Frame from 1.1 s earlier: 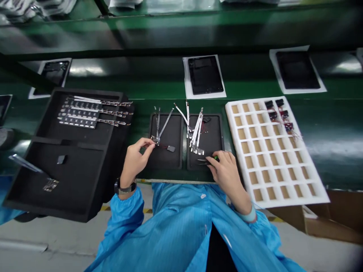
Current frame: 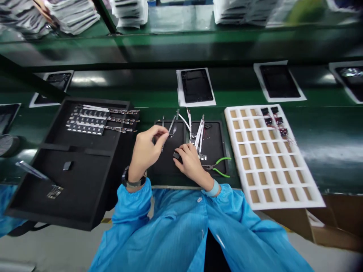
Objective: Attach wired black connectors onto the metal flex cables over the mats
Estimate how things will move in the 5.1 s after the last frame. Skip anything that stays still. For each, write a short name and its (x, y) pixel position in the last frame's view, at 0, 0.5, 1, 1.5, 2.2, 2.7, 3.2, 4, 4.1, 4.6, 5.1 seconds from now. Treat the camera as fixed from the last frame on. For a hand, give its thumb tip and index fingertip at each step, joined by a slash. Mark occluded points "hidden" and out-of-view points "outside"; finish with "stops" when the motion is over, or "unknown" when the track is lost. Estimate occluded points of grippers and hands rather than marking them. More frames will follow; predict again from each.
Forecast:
flex cable with wired black connector: (171, 126) (225, 80) (199, 85) (171, 91) stops
flex cable with wired black connector: (163, 122) hidden hidden hidden (161, 135) (155, 138) (161, 140) (215, 117) (236, 105) (276, 77) (232, 85)
left hand: (166, 133)/(168, 134) (216, 82)/(219, 83) unknown
right hand: (175, 158)/(173, 152) (204, 159)/(200, 154) (216, 160)/(212, 158) (205, 159)/(204, 156) (177, 156)/(179, 153) (179, 155)/(179, 152) (179, 156)/(179, 153) (187, 164)/(185, 160) (189, 167)/(187, 164) (205, 169)/(202, 168) (198, 170)/(194, 168)

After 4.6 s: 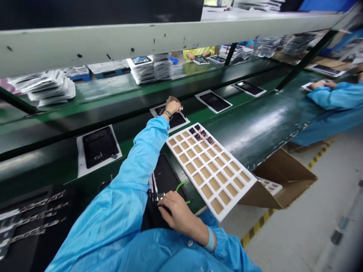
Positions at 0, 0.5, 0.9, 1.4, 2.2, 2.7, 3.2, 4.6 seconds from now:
flex cable with wired black connector: (180, 110) (156, 124) stops
flex cable with wired black connector: (64, 229) (64, 229) (64, 229) (106, 203) (167, 128) (208, 103) (192, 113) (192, 113)
white foam grid tray: (209, 168) (209, 168) (209, 168) (209, 168) (213, 164) (212, 175) (207, 168) (213, 154)
left hand: (180, 104)/(181, 106) (160, 117)/(159, 121) (110, 184)/(111, 179) (112, 218)/(110, 215) (163, 138)/(165, 138) (226, 100)/(219, 102) (202, 110)/(200, 110) (141, 170)/(137, 177)
right hand: (160, 207)/(158, 208) (153, 214)/(150, 214) (139, 211)/(138, 202) (144, 208)/(142, 202) (205, 204)/(202, 204) (237, 205)/(233, 205) (226, 198)/(226, 192) (157, 165)/(157, 162)

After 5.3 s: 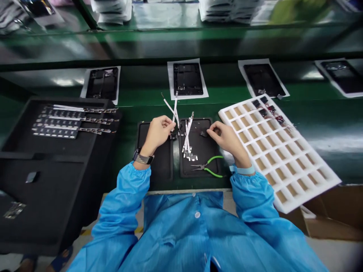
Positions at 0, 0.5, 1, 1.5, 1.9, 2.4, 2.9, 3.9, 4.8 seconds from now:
flex cable with wired black connector: (174, 113) (148, 131) (165, 144) (150, 164) (174, 151) (182, 147) (182, 148) (182, 149) outside
white flex cable: (170, 107) (164, 135) stops
left hand: (176, 124)/(173, 127) (151, 140)/(150, 142) (156, 160)/(159, 154) (141, 184)/(140, 188) (171, 159)/(170, 158) (180, 154)/(178, 154) (181, 155)/(179, 156) (182, 157)/(180, 157) (14, 196)/(13, 197)
right hand: (207, 131)/(209, 133) (203, 131)/(202, 134) (188, 142)/(189, 143) (185, 153)/(187, 155) (181, 160)/(184, 160) (182, 160)/(185, 161) (182, 159)/(185, 162) (182, 161)/(185, 161) (189, 150)/(189, 149)

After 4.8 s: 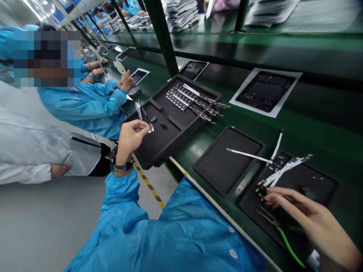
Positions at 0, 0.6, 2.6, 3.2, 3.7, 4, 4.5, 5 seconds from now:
flex cable with wired black connector: (146, 121) (139, 117) (141, 124) stops
left hand: (149, 129)/(149, 129) (154, 134)/(152, 129) (156, 122)/(157, 115) (153, 124)/(157, 118) (208, 145)/(213, 143) (227, 157)/(232, 155) (223, 157)/(227, 156) (220, 156)/(223, 155)
right hand: (275, 198)/(268, 193) (276, 196)/(273, 190) (303, 200)/(292, 194) (331, 214)/(312, 201) (302, 202)/(305, 192) unknown

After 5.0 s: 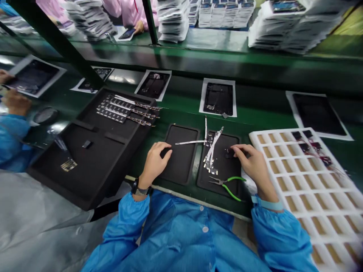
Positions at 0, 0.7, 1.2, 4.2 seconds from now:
left hand: (170, 151)/(172, 149) (193, 123)/(194, 120) (212, 143)/(214, 140) unknown
right hand: (234, 148)/(231, 148) (232, 154)/(227, 153) (236, 154)/(231, 153) (222, 157)/(221, 155)

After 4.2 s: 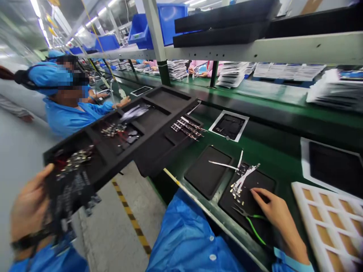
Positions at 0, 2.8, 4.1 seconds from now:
flex cable with wired black connector: hidden (197, 98) (281, 154)

